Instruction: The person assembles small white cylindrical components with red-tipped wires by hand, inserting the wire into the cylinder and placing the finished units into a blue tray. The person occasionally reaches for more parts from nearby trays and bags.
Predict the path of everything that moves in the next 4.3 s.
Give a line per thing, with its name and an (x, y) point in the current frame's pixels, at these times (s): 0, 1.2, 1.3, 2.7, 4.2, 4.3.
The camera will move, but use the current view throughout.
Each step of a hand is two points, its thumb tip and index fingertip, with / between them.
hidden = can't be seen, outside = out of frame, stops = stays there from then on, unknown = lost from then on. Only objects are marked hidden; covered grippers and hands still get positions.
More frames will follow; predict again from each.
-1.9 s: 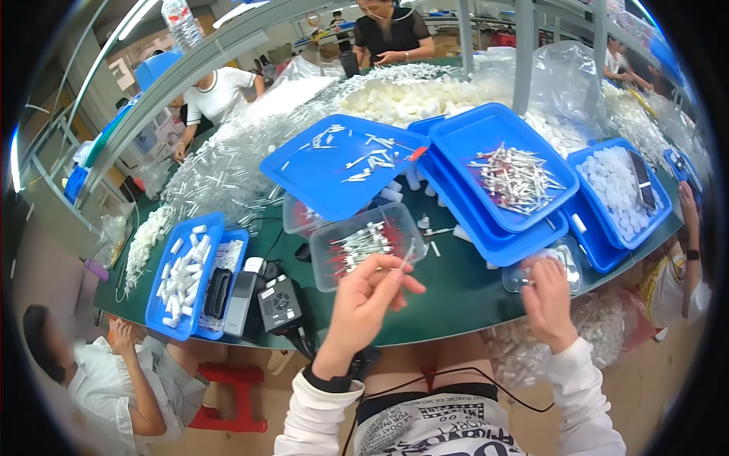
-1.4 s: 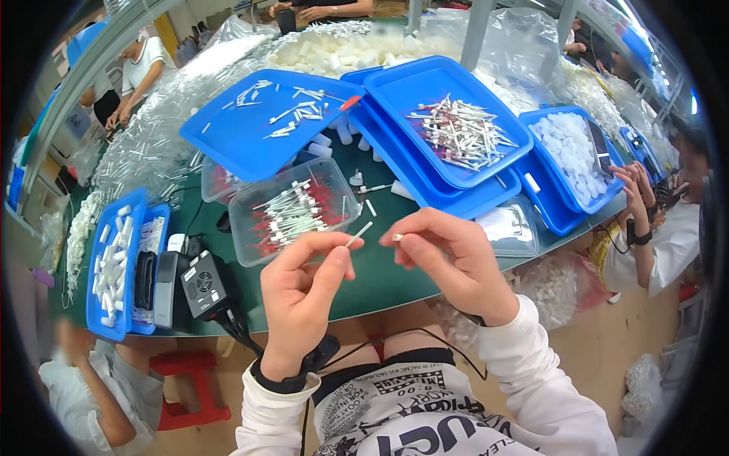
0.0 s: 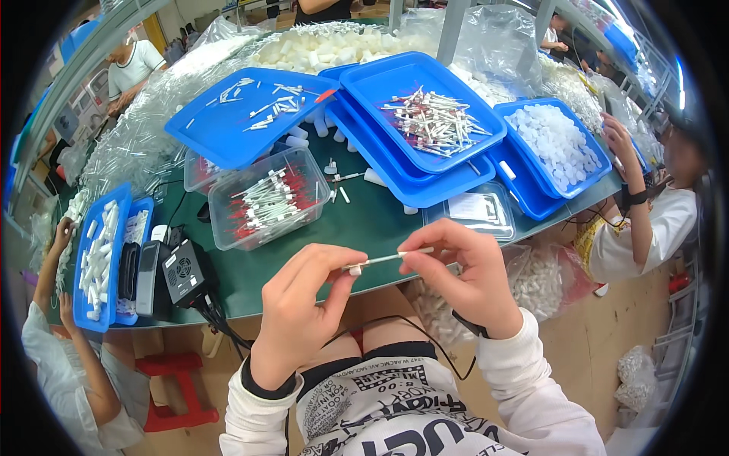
white rod with red wires: (367, 262) (370, 299) (368, 295) (289, 119) (384, 188) (383, 187)
small white cylindrical sleeve: (410, 253) (386, 295) (385, 292) (298, 125) (405, 195) (404, 194)
left hand: (353, 272)/(362, 257) (353, 302)/(363, 289) (353, 299)/(363, 285) (256, 220)/(255, 214) (267, 167)/(274, 168) (268, 167)/(275, 168)
right hand: (407, 264)/(406, 252) (402, 297)/(399, 284) (399, 296)/(397, 283) (305, 133)/(313, 133) (427, 204)/(425, 192) (427, 204)/(424, 192)

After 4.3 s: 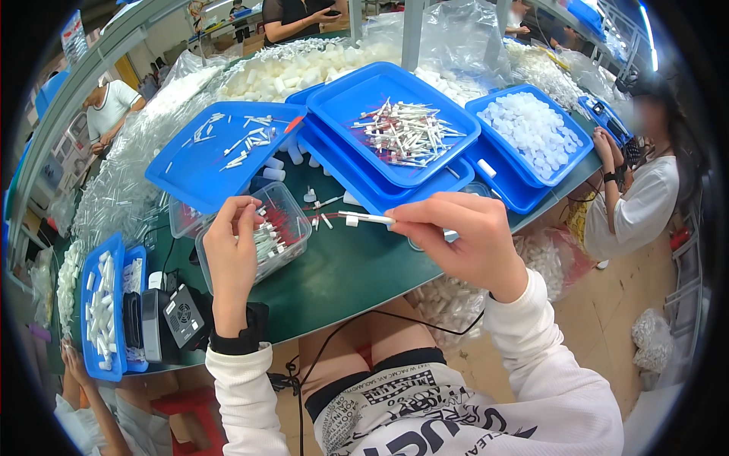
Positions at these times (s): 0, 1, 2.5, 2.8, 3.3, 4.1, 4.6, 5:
white rod with red wires: (358, 217) (316, 231) hidden hidden hidden hidden hidden hidden
small white cylindrical sleeve: (379, 220) (336, 233) hidden hidden hidden hidden hidden hidden
white rod with red wires: hidden (262, 237) (249, 227) (248, 233) (217, 245) (282, 300) (307, 306) (324, 302)
small white cylindrical sleeve: hidden hidden hidden hidden hidden (304, 284) (344, 289) (342, 297)
left hand: (247, 207)/(254, 206) (298, 239)/(297, 220) (235, 218)/(257, 202) (243, 232)/(256, 220) (216, 251)/(233, 234) (274, 305)/(275, 297) (317, 307)/(312, 289) (305, 309)/(310, 294)
right hand: (403, 226)/(399, 216) (359, 241)/(353, 235) (346, 174)/(346, 180) (267, 246)/(275, 246) (255, 139)/(257, 137) (319, 284)/(301, 271) (344, 291)/(335, 280) (348, 299)/(342, 288)

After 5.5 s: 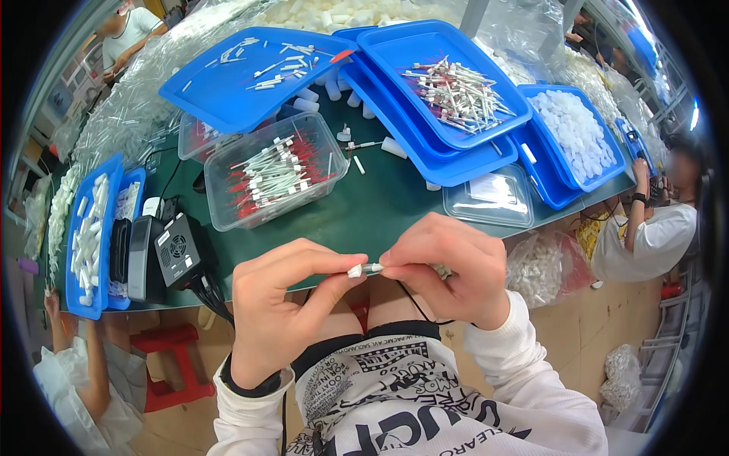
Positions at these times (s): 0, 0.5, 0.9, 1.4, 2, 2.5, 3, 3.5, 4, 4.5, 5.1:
white rod with red wires: hidden hidden hidden hidden hidden (252, 169) (247, 156) (304, 197) (327, 192) (324, 214) (326, 223)
small white cylindrical sleeve: hidden hidden hidden hidden hidden hidden hidden (361, 182) (341, 230) (346, 243) (355, 251)
left hand: (347, 278)/(355, 262) (347, 280)/(355, 263) (344, 278)/(351, 262) (296, 202)/(286, 167) (284, 201)/(283, 193) (268, 167)/(265, 159) (256, 160)/(262, 157) (306, 204)/(260, 124) (324, 208)/(315, 164) (325, 225)/(314, 209) (319, 225)/(248, 168)
right hand: (385, 268)/(388, 257) (381, 268)/(385, 259) (396, 260)/(396, 247) (484, 85)/(485, 86) (311, 71)/(310, 65) (300, 66)/(301, 61) (304, 45)/(303, 40) (368, 194)/(354, 188) (349, 241)/(346, 227) (359, 246)/(353, 230) (361, 252)/(355, 237)

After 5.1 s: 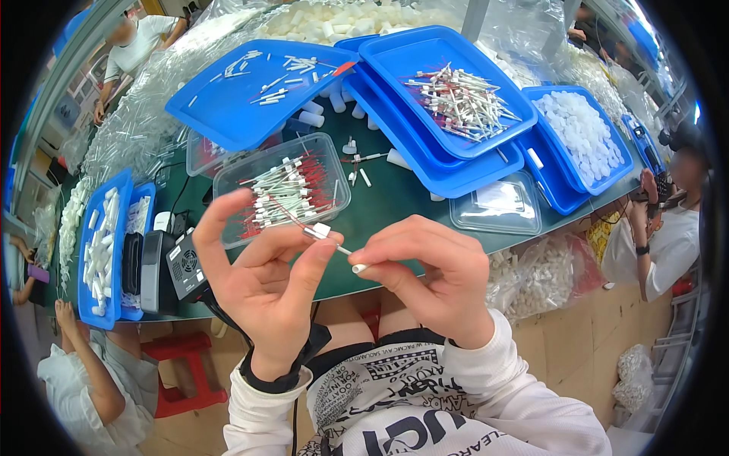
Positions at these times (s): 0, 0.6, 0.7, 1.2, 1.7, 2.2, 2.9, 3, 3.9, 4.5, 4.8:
white rod with red wires: (330, 242) (333, 239) (336, 237) (337, 234) (350, 244) (369, 249) (377, 259) (378, 259) (380, 269) stops
small white cylindrical sleeve: (359, 268) (389, 249) (392, 252) (393, 246) (391, 251) (389, 249) (395, 258) (394, 258) (396, 267) (400, 268) (408, 260)
left hand: (324, 244)/(253, 189) (305, 237)/(283, 223) (306, 231)/(285, 223) (311, 235)/(291, 226) (335, 248)/(316, 239) (349, 250)/(348, 238) (355, 264)/(352, 252) (356, 265)/(351, 252) (361, 278)/(356, 262) (366, 280)/(363, 266) (362, 275)/(357, 260)
right hand: (366, 269)/(359, 255) (395, 259)/(387, 235) (393, 262)/(386, 238) (398, 257)/(389, 231) (394, 262)/(385, 238) (396, 252)/(397, 241) (399, 261)/(401, 250) (396, 261)/(399, 250) (404, 267)/(397, 263) (404, 271)/(402, 257) (410, 263)/(410, 252)

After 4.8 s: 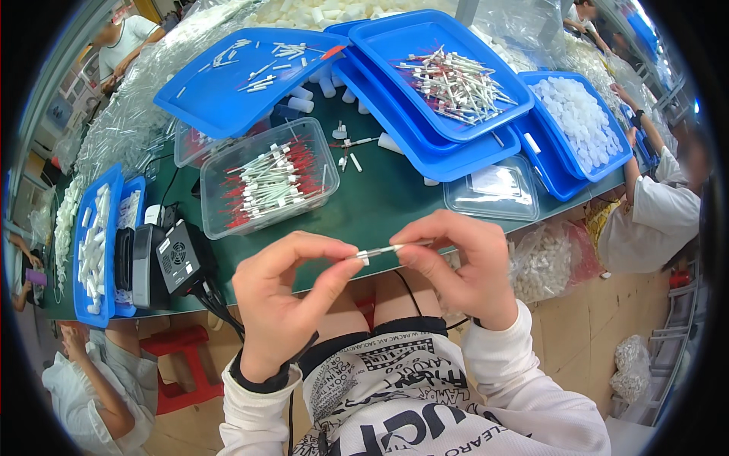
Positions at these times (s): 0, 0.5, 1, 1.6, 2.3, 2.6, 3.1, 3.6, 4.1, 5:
white rod with red wires: (372, 253) (368, 201) (356, 198) stops
small white cylindrical sleeve: (400, 246) (402, 211) (379, 213) hidden hidden hidden (393, 227) (392, 233) (382, 239) (396, 241)
white rod with red wires: hidden hidden hidden hidden (360, 208) (359, 212) (348, 220) (352, 227) (363, 244) (377, 244)
left hand: (351, 263)/(346, 247) (354, 210)/(358, 202) (277, 173)/(282, 163) (270, 164)/(276, 156) (327, 209)/(313, 195) (328, 218)/(319, 204) (315, 220)/(309, 210) (322, 227)/(316, 217) (350, 262)/(348, 240) (354, 251)/(353, 227)
right hand: (402, 249)/(402, 237) (408, 215)/(405, 209) (367, 216)/(370, 206) (378, 212)/(373, 208) (416, 214)/(401, 200) (427, 219)/(409, 203) (403, 234)/(386, 213) (398, 239)/(383, 218) (385, 242)/(390, 234) (397, 247)/(404, 228)

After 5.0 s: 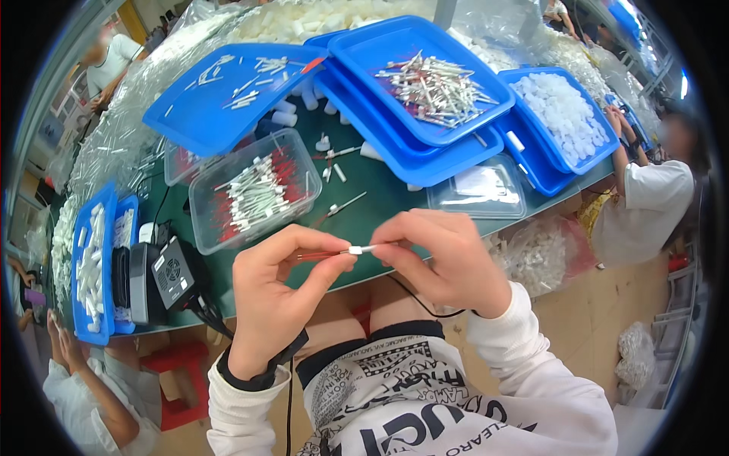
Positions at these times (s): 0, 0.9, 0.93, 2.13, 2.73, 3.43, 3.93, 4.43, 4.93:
small white cylindrical sleeve: (378, 246) hidden hidden (342, 267) (343, 252) (370, 266) (352, 258) (368, 268) hidden
white rod with red wires: (360, 250) (258, 187) (258, 186) hidden hidden hidden hidden hidden hidden
white rod with red wires: hidden hidden hidden (291, 232) (288, 239) (319, 273) (333, 262) (348, 272) (395, 82)
left hand: (339, 258)/(336, 235) (255, 194)/(251, 185) (255, 193)/(251, 184) (305, 244)/(298, 222) (315, 244)/(299, 230) (319, 278)/(306, 264) (323, 271)/(323, 257) (336, 279)/(339, 265) (271, 196)/(262, 181)
right hand: (380, 252)/(385, 233) (373, 177)/(372, 173) (372, 180)/(369, 178) (348, 272)/(338, 255) (347, 262)/(339, 245) (369, 276)/(370, 261) (361, 263)/(357, 252) (359, 278)/(361, 254) (411, 90)/(414, 85)

